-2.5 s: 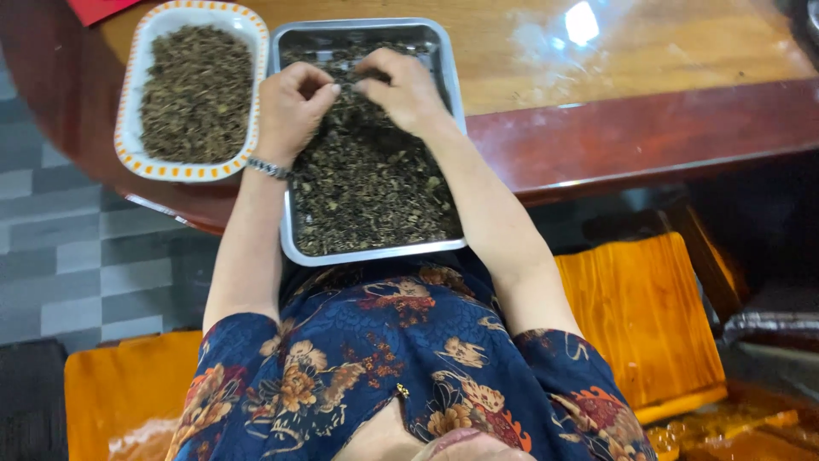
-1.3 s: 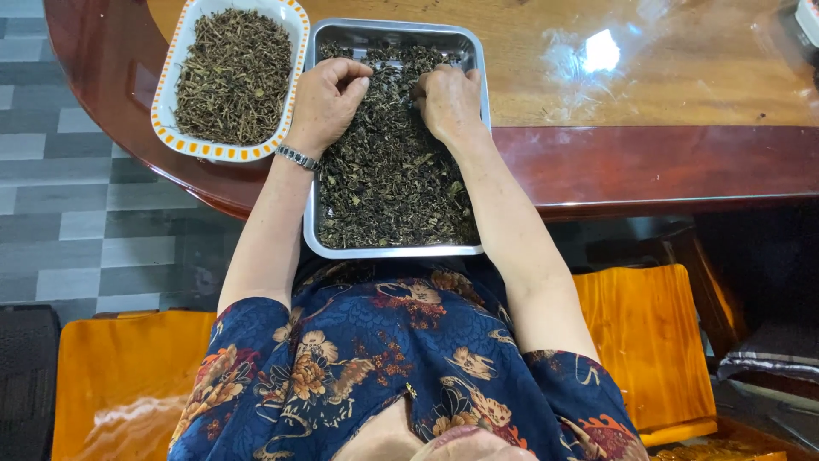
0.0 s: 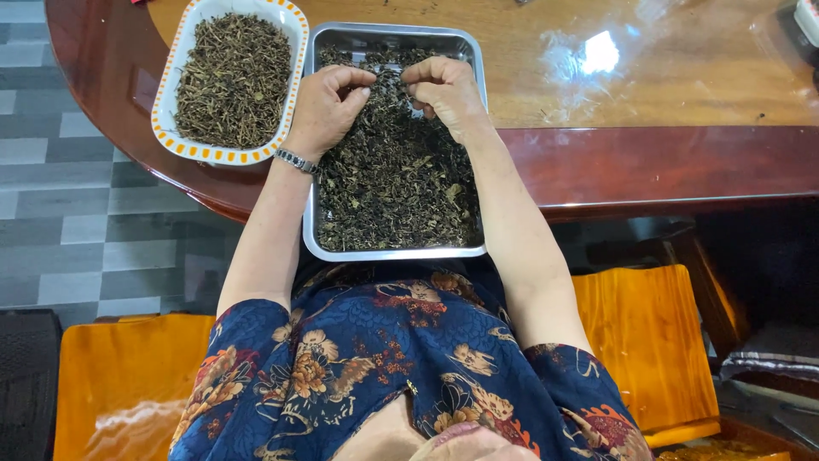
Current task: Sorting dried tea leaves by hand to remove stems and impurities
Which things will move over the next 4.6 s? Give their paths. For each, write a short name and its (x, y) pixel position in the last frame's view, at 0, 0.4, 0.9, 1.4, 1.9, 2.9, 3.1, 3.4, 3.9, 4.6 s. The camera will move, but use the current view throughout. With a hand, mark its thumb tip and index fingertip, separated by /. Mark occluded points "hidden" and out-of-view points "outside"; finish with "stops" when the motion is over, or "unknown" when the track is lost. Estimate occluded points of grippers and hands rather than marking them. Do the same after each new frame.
left hand: (367, 90)/(375, 82) (370, 88)/(376, 83) (374, 89)/(382, 84) (378, 82)/(385, 75) (380, 85)/(383, 82) (382, 86)/(382, 84) (373, 89)/(375, 85) (359, 84)/(375, 80) (368, 83)/(376, 84) (375, 104)/(374, 103)
right hand: (410, 90)/(404, 80) (413, 80)/(415, 76) (428, 89)/(419, 78) (417, 69)/(404, 74) (430, 111)/(421, 114) (421, 116)/(412, 116) (424, 97)/(415, 93) (417, 76)/(418, 82) (402, 69)/(427, 100) (406, 85)/(427, 104)

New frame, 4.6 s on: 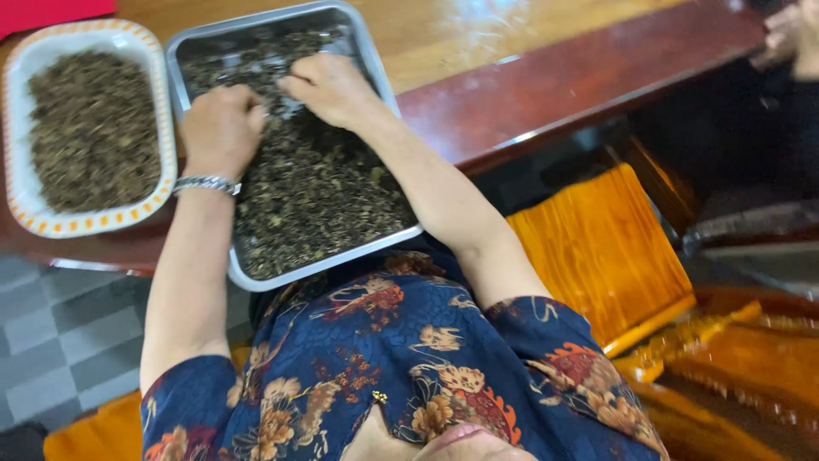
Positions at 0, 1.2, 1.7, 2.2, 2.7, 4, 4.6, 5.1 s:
dark dried tea leaves: (307, 173) (308, 171) (302, 173) (304, 175) (292, 175) (288, 162) (296, 164) (294, 171)
left hand: (258, 110)/(258, 109) (265, 103)/(257, 109) (207, 62)/(212, 91) (199, 70)/(194, 85) (209, 83)/(220, 71) (216, 84)/(231, 76) (221, 90)/(238, 83) (220, 93)/(239, 85)
right hand: (280, 81)/(312, 93) (276, 83)/(309, 93) (255, 135)/(255, 114) (235, 170)/(254, 134) (254, 149)/(252, 147) (253, 168)/(256, 133) (273, 104)/(288, 94) (299, 116)/(291, 109)

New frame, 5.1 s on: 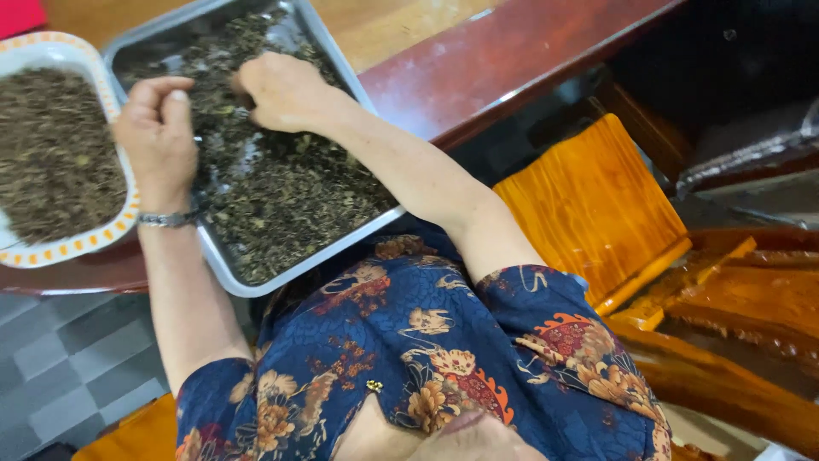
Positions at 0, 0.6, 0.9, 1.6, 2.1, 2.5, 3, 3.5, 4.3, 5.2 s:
left hand: (172, 95)/(190, 84) (175, 97)/(185, 92) (207, 115)/(207, 117) (223, 137)/(216, 143) (202, 111)/(191, 121) (203, 107)/(198, 126) (244, 101)/(229, 113) (230, 103)/(228, 105) (241, 97)/(229, 79) (193, 78)/(200, 80)
right hand: (261, 108)/(252, 102) (223, 108)/(240, 104) (222, 95)/(225, 92) (266, 127)/(263, 134) (271, 95)/(282, 77) (236, 69)/(243, 69) (252, 78)/(253, 80) (273, 78)/(276, 70) (221, 79)/(232, 90) (219, 68)/(248, 81)

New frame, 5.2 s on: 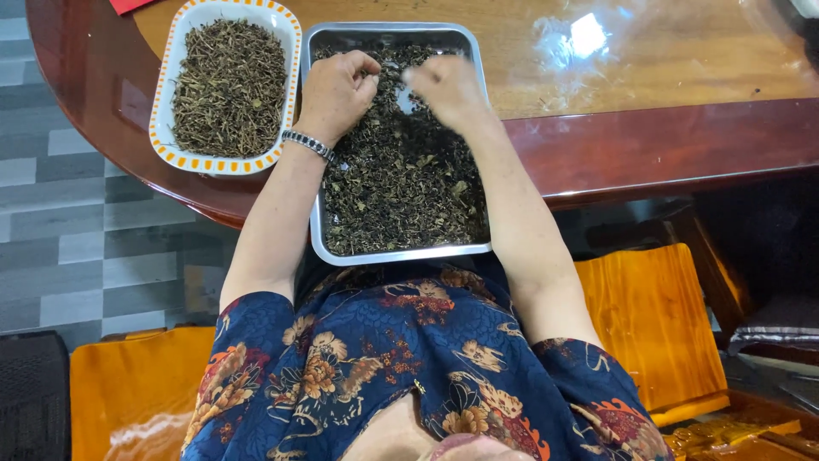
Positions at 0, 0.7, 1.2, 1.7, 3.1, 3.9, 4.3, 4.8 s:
left hand: (376, 76)/(380, 80) (380, 85)/(385, 88) (382, 87)/(386, 94) (383, 89)/(388, 93) (386, 85)/(379, 94) (368, 87)/(381, 86) (381, 89)/(392, 93) (383, 85)/(387, 89)
right hand: (404, 76)/(424, 94) (436, 96)/(428, 101) (436, 86)/(432, 75) (411, 112)/(414, 113) (403, 119)/(403, 121) (417, 92)/(417, 82) (383, 118)/(388, 107) (409, 84)/(414, 89)

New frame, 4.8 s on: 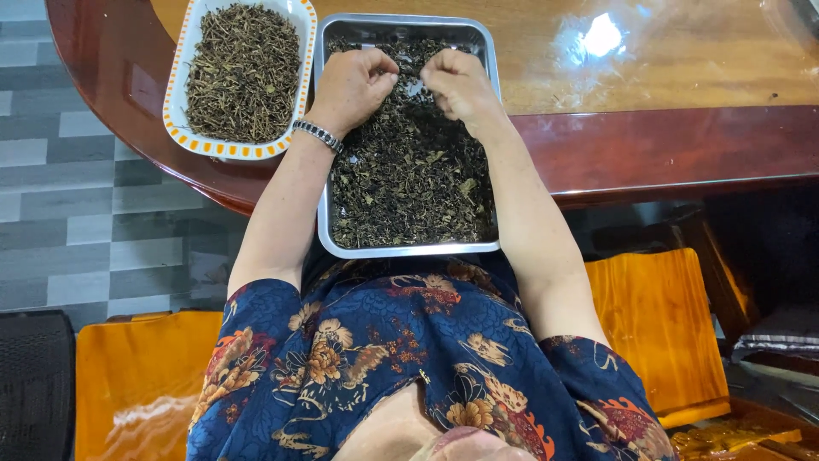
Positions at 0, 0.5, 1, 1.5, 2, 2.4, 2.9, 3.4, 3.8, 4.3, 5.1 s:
left hand: (395, 76)/(399, 79) (402, 104)/(400, 102) (384, 93)/(390, 98) (397, 87)/(397, 90) (419, 80)/(414, 69) (398, 75)/(396, 78) (392, 65)/(391, 68) (395, 69)/(395, 73) (382, 55)/(384, 53) (387, 61)/(389, 61) (385, 65)/(389, 68)
right hand: (422, 75)/(426, 80) (444, 69)/(435, 69) (422, 94)/(434, 98) (427, 67)/(430, 82) (411, 65)/(418, 79) (471, 72)/(470, 93) (452, 62)/(454, 80) (462, 52)/(460, 56) (427, 33)/(429, 64) (411, 59)/(443, 72) (409, 110)/(405, 109)

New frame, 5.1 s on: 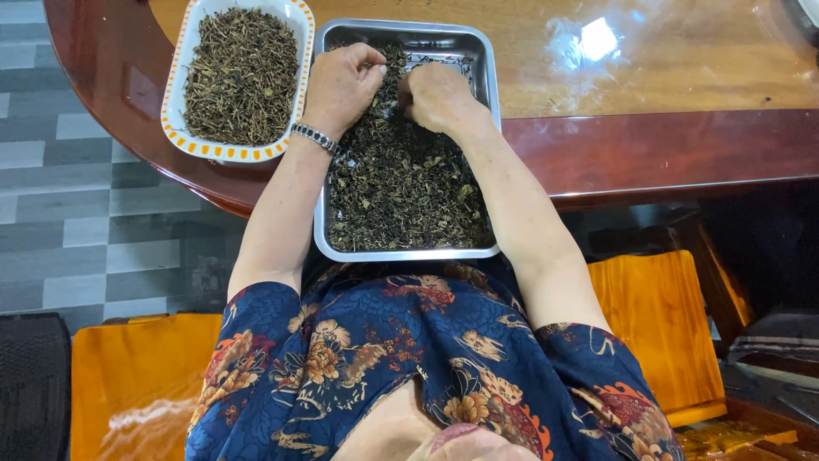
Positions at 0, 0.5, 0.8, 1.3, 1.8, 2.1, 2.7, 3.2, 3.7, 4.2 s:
left hand: (382, 68)/(386, 71) (384, 69)/(386, 71) (387, 70)/(389, 73) (394, 68)/(396, 64) (409, 77)/(400, 73) (396, 61)/(391, 65) (376, 55)/(362, 60) (388, 55)/(384, 49) (383, 49)/(390, 49) (396, 58)/(392, 60)
right hand: (406, 112)/(402, 111) (413, 62)/(416, 69) (418, 53)/(426, 63) (412, 59)/(410, 69) (401, 62)/(410, 75) (419, 53)/(416, 71) (409, 59)/(423, 83) (388, 98)/(405, 99) (415, 61)/(419, 73) (409, 60)/(422, 69)

